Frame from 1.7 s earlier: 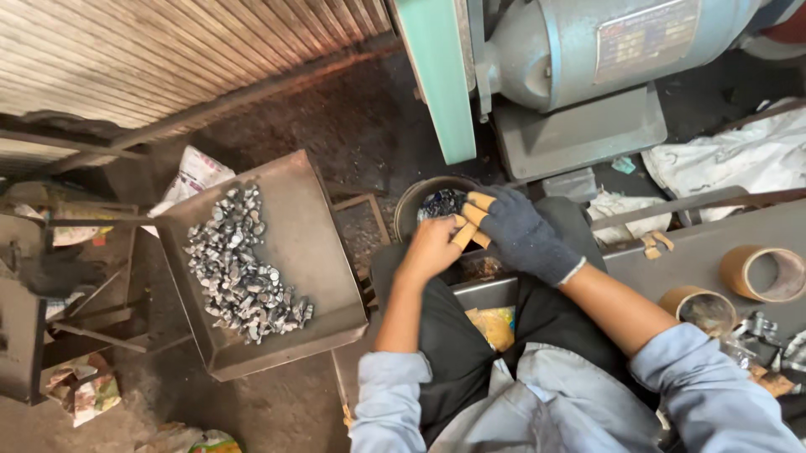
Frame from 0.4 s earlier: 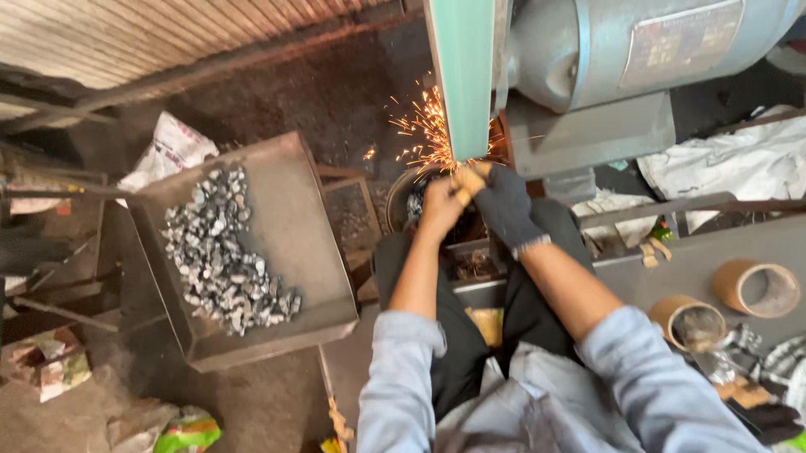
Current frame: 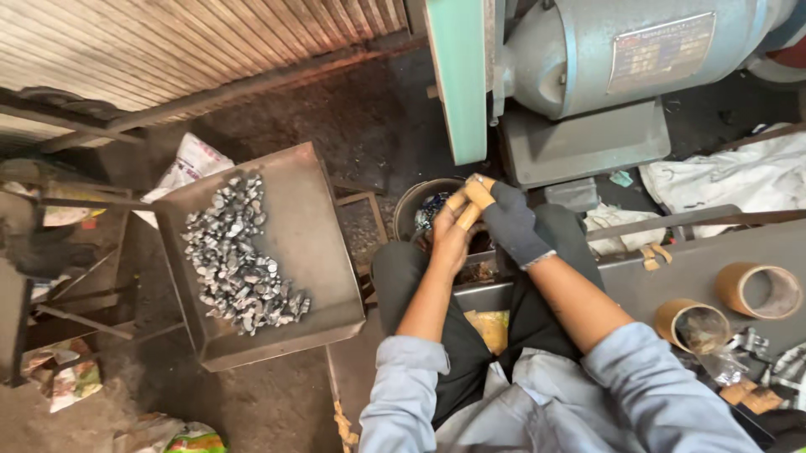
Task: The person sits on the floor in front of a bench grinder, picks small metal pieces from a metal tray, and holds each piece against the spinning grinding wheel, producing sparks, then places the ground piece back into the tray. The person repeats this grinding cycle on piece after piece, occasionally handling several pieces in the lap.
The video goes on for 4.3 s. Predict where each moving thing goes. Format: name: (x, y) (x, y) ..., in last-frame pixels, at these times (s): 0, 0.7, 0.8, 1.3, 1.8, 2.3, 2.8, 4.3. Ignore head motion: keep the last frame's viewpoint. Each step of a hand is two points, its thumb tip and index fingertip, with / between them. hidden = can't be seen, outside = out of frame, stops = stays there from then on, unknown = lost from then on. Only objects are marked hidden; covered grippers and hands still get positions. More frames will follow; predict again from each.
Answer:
small shiny metal piece: hidden hidden hidden hidden (480, 177) (480, 209) (465, 181) (467, 176)
left hand: (472, 189)/(470, 175) (373, 234)/(359, 216) (327, 267)/(319, 257) (445, 237)/(428, 214) (478, 200)/(489, 205) (484, 222)/(489, 216) (457, 194)/(447, 177) (461, 181)/(459, 170)
right hand: (469, 186)/(467, 182) (447, 233)/(454, 203) (449, 256)/(449, 223) (463, 220)/(453, 220) (470, 197)/(458, 188) (468, 239)/(466, 197) (474, 192)/(459, 186) (472, 182)/(458, 180)

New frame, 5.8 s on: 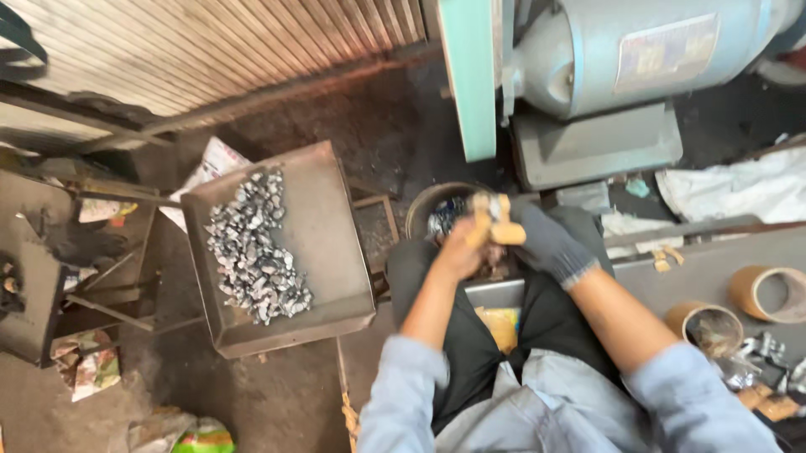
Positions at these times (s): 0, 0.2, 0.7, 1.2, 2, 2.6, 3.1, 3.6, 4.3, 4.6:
small shiny metal piece: (492, 208) (475, 177) (468, 221) (460, 175) (471, 178) (472, 178) (452, 197) hidden hidden hidden
left hand: (490, 215)/(503, 221) (473, 194)/(481, 193) (488, 226)/(482, 226) (448, 192)/(446, 176) (492, 195)/(494, 196) (467, 184)/(465, 173) (400, 226)/(382, 209) (348, 251)/(334, 232) (482, 244)/(477, 228) (496, 244)/(506, 242)
right hand: (490, 220)/(478, 209) (462, 186)/(464, 186) (486, 218)/(490, 197) (450, 196)/(445, 184) (472, 177)/(472, 185) (476, 187)/(465, 184) (459, 218)/(464, 206) (442, 254)/(443, 225) (509, 233)/(498, 216) (507, 242)/(487, 226)

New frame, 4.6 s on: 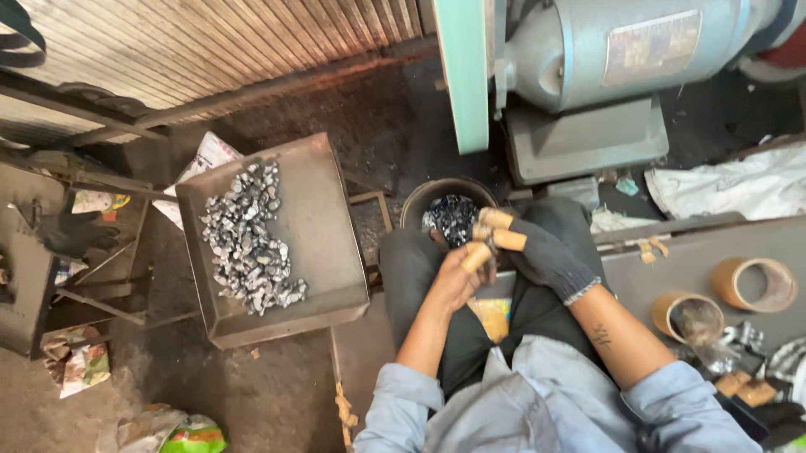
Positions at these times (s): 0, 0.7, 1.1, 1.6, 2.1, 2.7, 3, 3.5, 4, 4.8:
small shiny metal piece: (484, 234) (471, 178) (488, 189) (444, 176) (467, 168) (473, 177) (457, 167) hidden hidden hidden
left hand: (489, 238)/(498, 237) (472, 195)/(479, 195) (479, 208)/(463, 186) (442, 188)/(440, 175) (486, 191)/(485, 191) (474, 176)/(477, 167) (435, 166)/(438, 160) (302, 265)/(297, 258) (283, 236)/(272, 225) (324, 227)/(312, 214)
right hand: (499, 234)/(480, 219) (460, 196)/(460, 185) (481, 203)/(479, 200) (451, 207)/(446, 179) (471, 170)/(470, 183) (478, 179)/(469, 174) (452, 172)/(442, 162) (444, 241)/(450, 214) (452, 259)/(454, 230) (445, 259)/(447, 233)

